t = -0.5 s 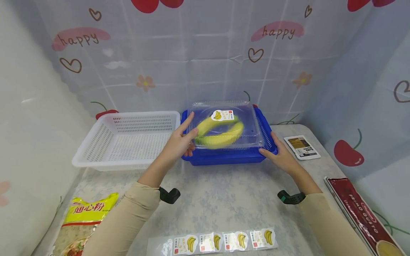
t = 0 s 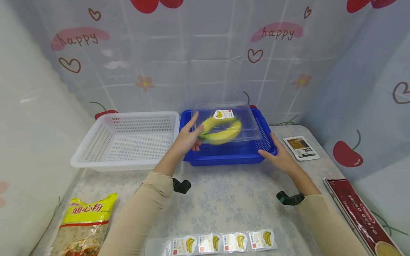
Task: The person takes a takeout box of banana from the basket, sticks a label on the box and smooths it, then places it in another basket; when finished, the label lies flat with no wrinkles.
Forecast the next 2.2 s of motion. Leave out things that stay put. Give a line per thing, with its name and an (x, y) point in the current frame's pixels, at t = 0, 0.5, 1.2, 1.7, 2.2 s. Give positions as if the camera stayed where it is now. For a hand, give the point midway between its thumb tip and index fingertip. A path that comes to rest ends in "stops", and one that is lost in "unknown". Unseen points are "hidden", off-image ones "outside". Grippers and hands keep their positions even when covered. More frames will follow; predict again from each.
clear plastic box of bananas: (227, 124) (225, 129) (226, 135) stops
left hand: (202, 119) (206, 123) (208, 126) (210, 131) (209, 132)

